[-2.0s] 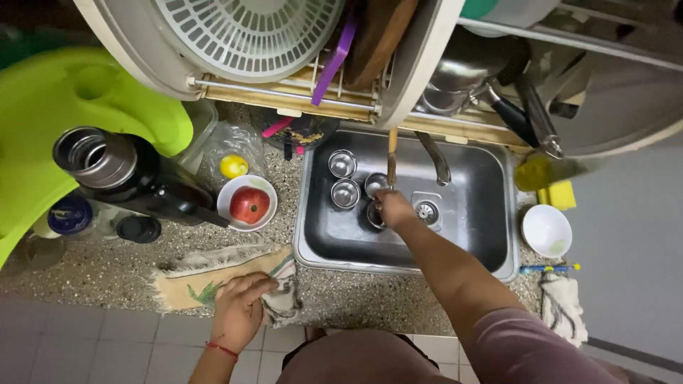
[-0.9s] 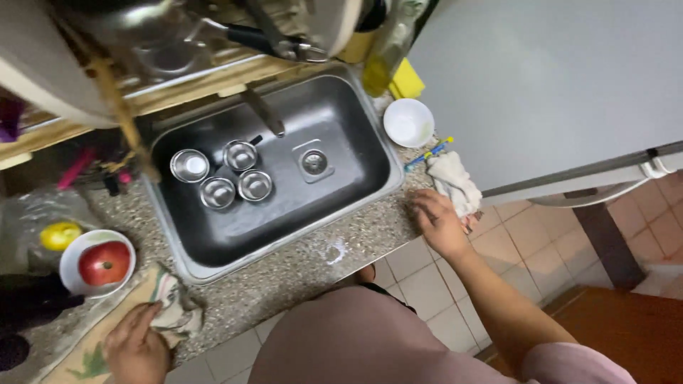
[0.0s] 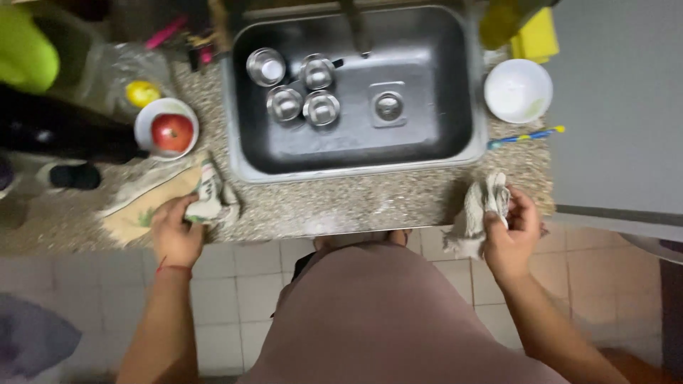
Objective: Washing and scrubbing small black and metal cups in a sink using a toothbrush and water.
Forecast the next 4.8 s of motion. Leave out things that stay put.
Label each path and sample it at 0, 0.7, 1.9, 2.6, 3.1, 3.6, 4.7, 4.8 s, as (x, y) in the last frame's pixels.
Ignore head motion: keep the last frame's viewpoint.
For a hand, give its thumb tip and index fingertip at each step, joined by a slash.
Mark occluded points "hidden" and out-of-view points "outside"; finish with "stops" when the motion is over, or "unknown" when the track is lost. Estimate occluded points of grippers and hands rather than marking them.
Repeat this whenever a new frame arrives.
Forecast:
black cup with steel rim: (321, 109) (321, 109) (321, 109) (321, 109) (321, 109) (321, 109) (389, 88) (392, 92)
white rag with red stripe: (480, 217) (227, 209) (444, 193) (522, 189) (532, 180) (515, 185) stops
beige towel with green print: (171, 199) (147, 195) (167, 200) (174, 195) (166, 197) (170, 195) hidden hidden
left hand: (198, 216)/(197, 197) (156, 211)/(151, 195) (188, 216)/(173, 194) (202, 205)/(197, 187) (208, 207)/(190, 181) (330, 137)/(328, 118) (375, 99)/(361, 111) (375, 101)/(378, 107)
right hand: (490, 215)/(512, 189) (245, 217)/(241, 183) (406, 204)/(431, 163) (487, 163)/(545, 154) (498, 156)/(554, 146) (496, 158)/(543, 147) (505, 163)/(537, 148) (491, 163)/(517, 143)

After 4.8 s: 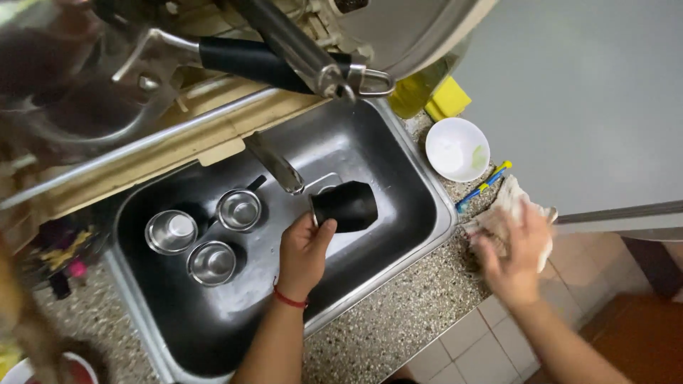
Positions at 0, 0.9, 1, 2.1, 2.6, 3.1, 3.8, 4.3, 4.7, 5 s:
black cup with steel rim: (345, 207) (353, 201) (357, 201) (341, 207) (345, 205) (338, 204) (339, 206) (340, 208) (318, 214) (334, 208)
blue and yellow toothbrush: (483, 187) (483, 187) (483, 187) (478, 191) (500, 196) (477, 150) (473, 160) (462, 163) (320, 206) (238, 245)
chrome faucet spout: (275, 163) (275, 163) (275, 163) (275, 163) (275, 163) (275, 163) (275, 163) (275, 163) (264, 173) (204, 196)
left hand: (329, 222)/(335, 226) (356, 225)/(355, 227) (360, 227)/(360, 227) (341, 232)/(354, 216) (345, 236)/(355, 226) (335, 224)/(349, 223) (339, 224)/(351, 223) (342, 226)/(353, 225) (342, 219)/(352, 221) (328, 217)/(338, 213)
right hand: (484, 237)/(499, 208) (383, 222)/(373, 166) (390, 225)/(375, 169) (484, 208)/(470, 193) (498, 195)/(487, 183) (477, 166)/(477, 155) (481, 163)/(477, 158) (459, 167)/(448, 174) (305, 224)/(308, 220) (236, 259)/(235, 252)

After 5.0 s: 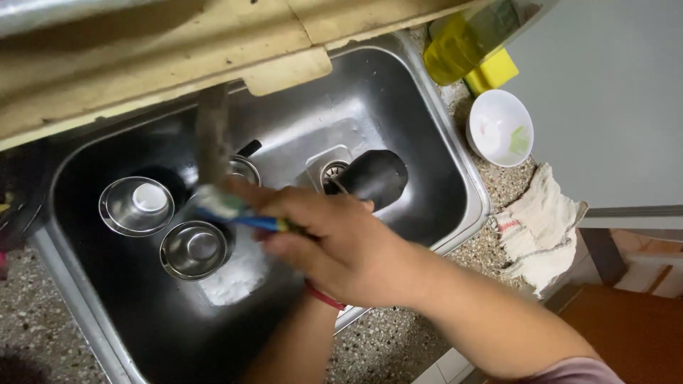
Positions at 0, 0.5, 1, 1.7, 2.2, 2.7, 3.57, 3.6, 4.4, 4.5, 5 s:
black cup with steel rim: (372, 179) (319, 160) (326, 153) (317, 149) (314, 149) (313, 149) (313, 139) (312, 140) (318, 144) stops
blue and yellow toothbrush: (261, 222) (384, 142) (362, 160) (361, 157) (342, 168) (349, 161) (338, 169) (338, 167) (351, 154) (365, 141) (357, 149)
left hand: (357, 191)/(368, 186) (310, 181)/(313, 165) (308, 176)/(314, 170) (304, 178)/(317, 171) (306, 178)/(300, 165) (300, 164)/(312, 164) (325, 178)/(327, 171) (323, 179)/(324, 174) (328, 177)/(332, 180) (326, 175)/(329, 172) (329, 180)/(334, 173)
right hand: (271, 245)/(260, 232) (393, 146)/(376, 149) (364, 163)/(353, 163) (364, 167)/(358, 159) (344, 177)/(340, 170) (350, 168)/(345, 161) (346, 168)/(344, 166) (338, 176)/(337, 173) (356, 167)/(352, 167) (370, 151)/(367, 153) (364, 161)/(363, 161)

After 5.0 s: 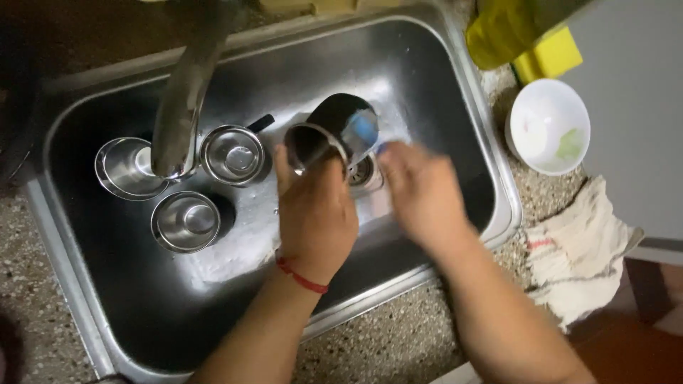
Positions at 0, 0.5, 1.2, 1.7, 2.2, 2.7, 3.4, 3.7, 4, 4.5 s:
black cup with steel rim: (334, 133) (364, 128) (337, 137) (335, 132) (333, 134) (339, 135) (339, 133) (337, 134) (340, 132) (333, 129)
blue and yellow toothbrush: (376, 144) (434, 112) (388, 134) (379, 137) (366, 151) (381, 140) (365, 161) (383, 144) (372, 148) (353, 161)
left hand: (337, 176)/(344, 169) (351, 171)/(356, 178) (335, 187)/(351, 170) (344, 170)/(350, 160) (339, 166)/(344, 173) (343, 167)/(346, 176) (348, 166)/(345, 172) (348, 168)/(345, 172) (346, 168)/(349, 172) (339, 169)/(345, 167)
right hand: (382, 159)/(381, 159) (434, 128)/(413, 140) (389, 146)/(384, 122) (387, 149)/(378, 149) (367, 159)/(367, 166) (388, 151)/(381, 159) (365, 169)/(365, 176) (384, 153)/(383, 165) (374, 160)/(372, 171) (357, 170)/(356, 176)

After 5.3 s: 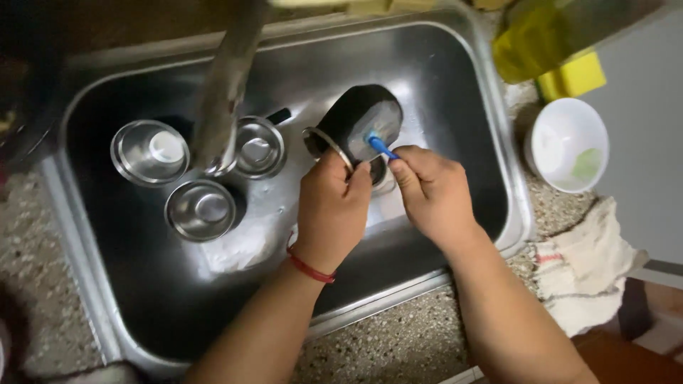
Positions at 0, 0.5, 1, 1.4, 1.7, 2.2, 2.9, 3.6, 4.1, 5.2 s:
blue and yellow toothbrush: (388, 153) (384, 152) (392, 144) (376, 150) (389, 139) (377, 153) (382, 144) (382, 147) (384, 145) (386, 138)
left hand: (359, 165)/(363, 161) (355, 160)/(358, 160) (357, 161)/(356, 159) (357, 158)/(352, 163) (360, 159)/(354, 164) (360, 156)/(356, 164) (358, 156)/(351, 166) (356, 160)/(364, 159) (351, 170)/(366, 143) (360, 160)/(366, 132)
right hand: (391, 161)/(387, 164) (389, 159)/(386, 163) (397, 154)/(395, 167) (383, 158)/(381, 171) (394, 149)/(389, 159) (380, 161)/(380, 179) (386, 158)/(384, 174) (388, 157)/(387, 171) (384, 155)/(387, 166) (389, 148)/(391, 162)

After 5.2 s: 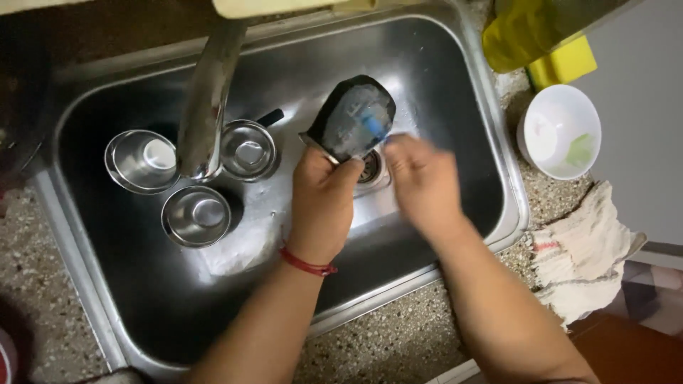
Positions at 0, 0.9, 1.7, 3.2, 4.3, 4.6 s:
black cup with steel rim: (351, 118) (354, 122) (347, 118) (365, 123) (355, 115) (349, 114)
blue and yellow toothbrush: (381, 134) (373, 149) (386, 137) (589, 140) (407, 128) (388, 148)
left hand: (355, 159)/(360, 130) (355, 163)/(358, 131) (351, 159)/(355, 130) (359, 166)/(367, 141) (353, 151)/(344, 140) (348, 148)/(346, 135)
right hand: (384, 145)/(386, 159) (376, 158)/(376, 168) (391, 147)/(387, 159) (602, 166)/(607, 149) (417, 133)/(408, 119) (388, 162)/(386, 141)

